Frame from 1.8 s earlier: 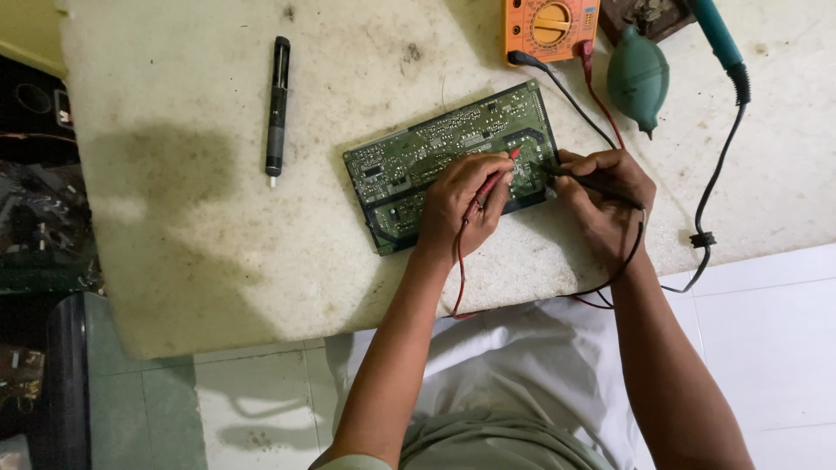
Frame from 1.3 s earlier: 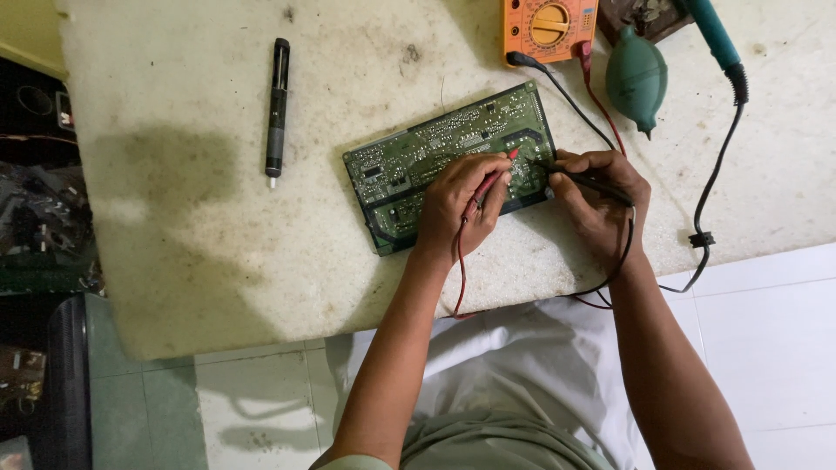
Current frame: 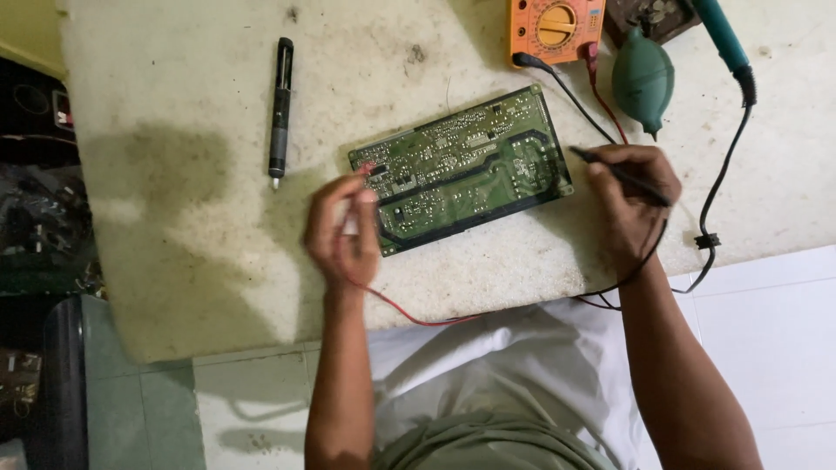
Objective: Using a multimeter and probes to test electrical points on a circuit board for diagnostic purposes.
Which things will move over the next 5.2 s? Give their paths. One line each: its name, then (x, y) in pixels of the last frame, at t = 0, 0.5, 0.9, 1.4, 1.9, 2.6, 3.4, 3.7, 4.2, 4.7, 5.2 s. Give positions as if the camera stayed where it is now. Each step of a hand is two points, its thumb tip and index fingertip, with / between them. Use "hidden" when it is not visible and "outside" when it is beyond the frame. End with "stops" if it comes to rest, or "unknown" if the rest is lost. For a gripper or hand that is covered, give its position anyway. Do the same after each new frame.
red multimeter probe: (353, 204) (481, 182) stops
black multimeter probe: (620, 175) (587, 182) (590, 182) (590, 180) (642, 170) (637, 169) (591, 167) (592, 169) (646, 169) (632, 171) (611, 175)
left hand: (363, 194)/(360, 181) (507, 180)/(506, 163) stops
right hand: (593, 166)/(604, 158) (552, 178)/(565, 168) (552, 177)/(566, 169) (550, 176)/(564, 168) (615, 152)/(629, 152) (613, 156)/(627, 152) (559, 163)/(571, 150) (557, 163)/(571, 149) (612, 148)/(625, 147) (600, 159)/(617, 154) (571, 166)/(582, 160)

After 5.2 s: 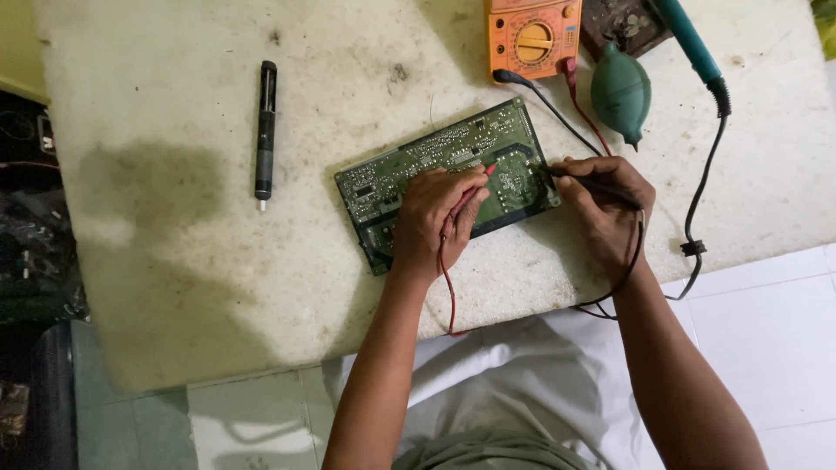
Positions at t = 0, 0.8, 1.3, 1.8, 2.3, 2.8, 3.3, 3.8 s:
red multimeter probe: (466, 197) (468, 196) (470, 225) (458, 224) (459, 221) (460, 220) (457, 224) (451, 220)
left hand: (488, 193)/(487, 179) (487, 191)/(486, 180) (494, 223)/(494, 217) (484, 217)/(481, 218) (486, 214)/(480, 215) (485, 214)/(481, 215) (482, 216)/(478, 216) (475, 208)/(471, 210)

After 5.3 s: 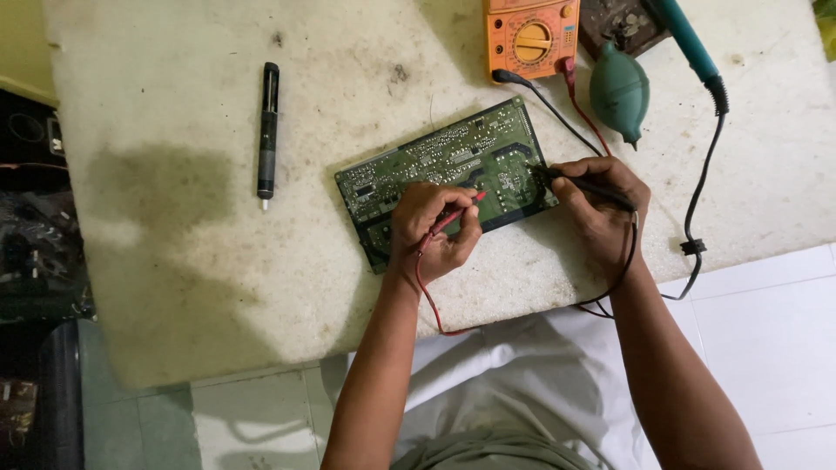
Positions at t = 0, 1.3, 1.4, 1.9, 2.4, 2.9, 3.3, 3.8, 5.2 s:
red multimeter probe: (452, 217) (455, 213) (454, 214) (455, 215) (458, 216) (457, 225) (458, 226) (460, 226) (468, 226)
black multimeter probe: (588, 188) (624, 182) (619, 185) (598, 192) stops
left hand: (476, 206)/(472, 207) (477, 203)/(474, 200) (477, 204)/(474, 202) (479, 204)/(476, 203) (482, 209)/(478, 209) (483, 218)/(478, 217) (486, 218)/(481, 216) (487, 219)/(482, 217) (492, 221)/(490, 216)
right hand: (554, 180)/(566, 172) (589, 167)/(600, 166) (581, 174)/(593, 172) (557, 182)/(566, 181) stops

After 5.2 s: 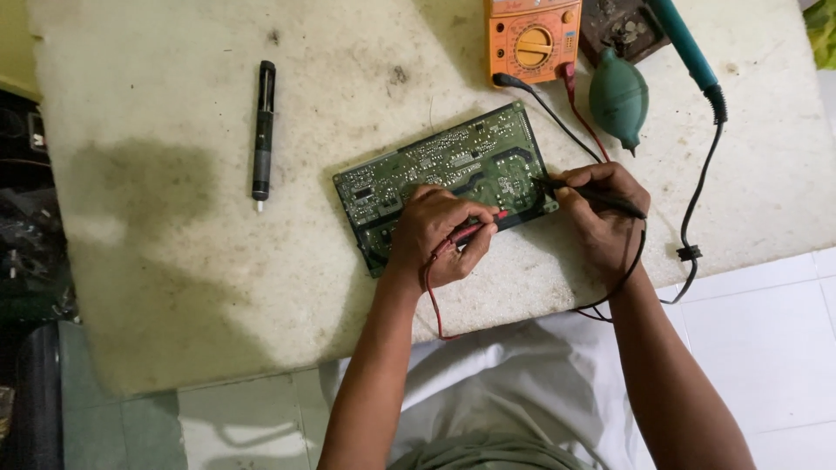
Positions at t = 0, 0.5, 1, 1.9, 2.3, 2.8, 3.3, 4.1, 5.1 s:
red multimeter probe: (469, 231) (478, 220) (490, 222) (492, 222) (490, 217) (488, 218) (495, 219) (495, 219) (489, 213)
left hand: (493, 226)/(491, 221) (502, 212)/(501, 209) (515, 213)/(512, 213) (518, 214)/(512, 213) (517, 210)/(512, 207) (514, 209)/(511, 207) (519, 211)/(517, 206) (519, 211)/(518, 206) (516, 205)/(512, 200)

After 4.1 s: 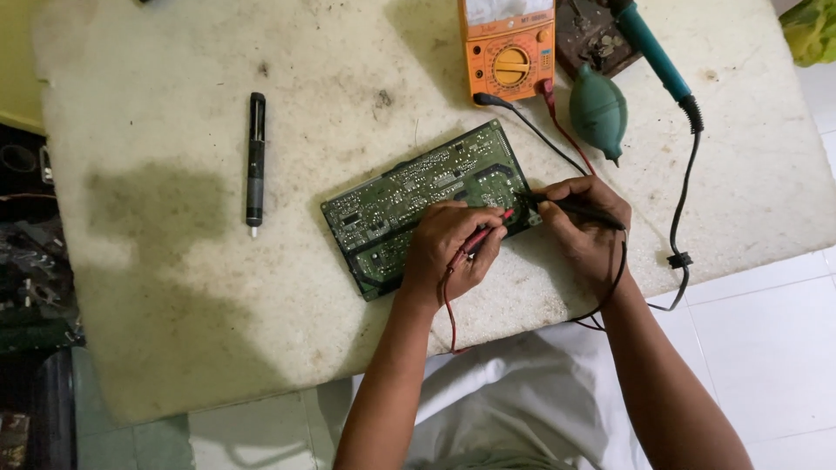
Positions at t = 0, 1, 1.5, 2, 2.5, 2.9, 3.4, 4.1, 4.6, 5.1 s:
red multimeter probe: (478, 236) (471, 231) (471, 229) (464, 227) (270, 258) (277, 257) (288, 261) (292, 263) (300, 257) (306, 256)
black multimeter probe: (576, 210) (578, 210) (579, 209) (578, 210) (575, 212) (573, 212) (572, 212) (579, 214) (527, 235) (527, 239)
left hand: (501, 228)/(499, 223) (497, 222)/(493, 217) (495, 218)/(492, 213) (488, 217)/(483, 213) (277, 250)/(281, 236) (284, 252)/(277, 229) (298, 248)/(287, 223) (299, 245)/(294, 221) (316, 239)/(305, 218) (339, 237)/(312, 219)
right hand: (538, 205)/(547, 199) (536, 203)/(545, 198) (538, 203)/(549, 198) (536, 205)/(547, 198) (536, 203)/(546, 198) (541, 205)/(548, 202) (544, 207)/(548, 201) (552, 203)/(560, 197) (491, 225)/(503, 222) (492, 230)/(506, 226)

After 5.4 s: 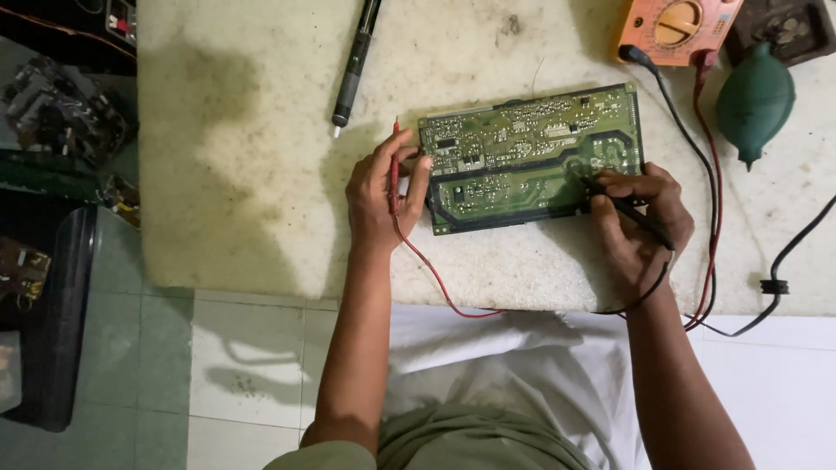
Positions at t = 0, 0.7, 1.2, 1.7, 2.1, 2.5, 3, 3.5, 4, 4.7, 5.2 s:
red multimeter probe: (395, 171) (395, 170) (395, 170) (395, 170) (377, 208) (426, 244) stops
black multimeter probe: (632, 214) (631, 216) (629, 215) (624, 211) (622, 211) (619, 209) (616, 208) (626, 220) (631, 215) stops
left hand: (428, 160)/(411, 134) (429, 160)/(414, 133) (429, 160)/(413, 133) (430, 161)/(414, 134) (391, 207)/(372, 168) (442, 238)/(441, 218) (444, 236)/(447, 223) stops
right hand: (601, 202)/(616, 196) (591, 195)/(607, 199) (590, 198)/(605, 199) (585, 193)/(601, 193) (591, 196)/(607, 197) stops

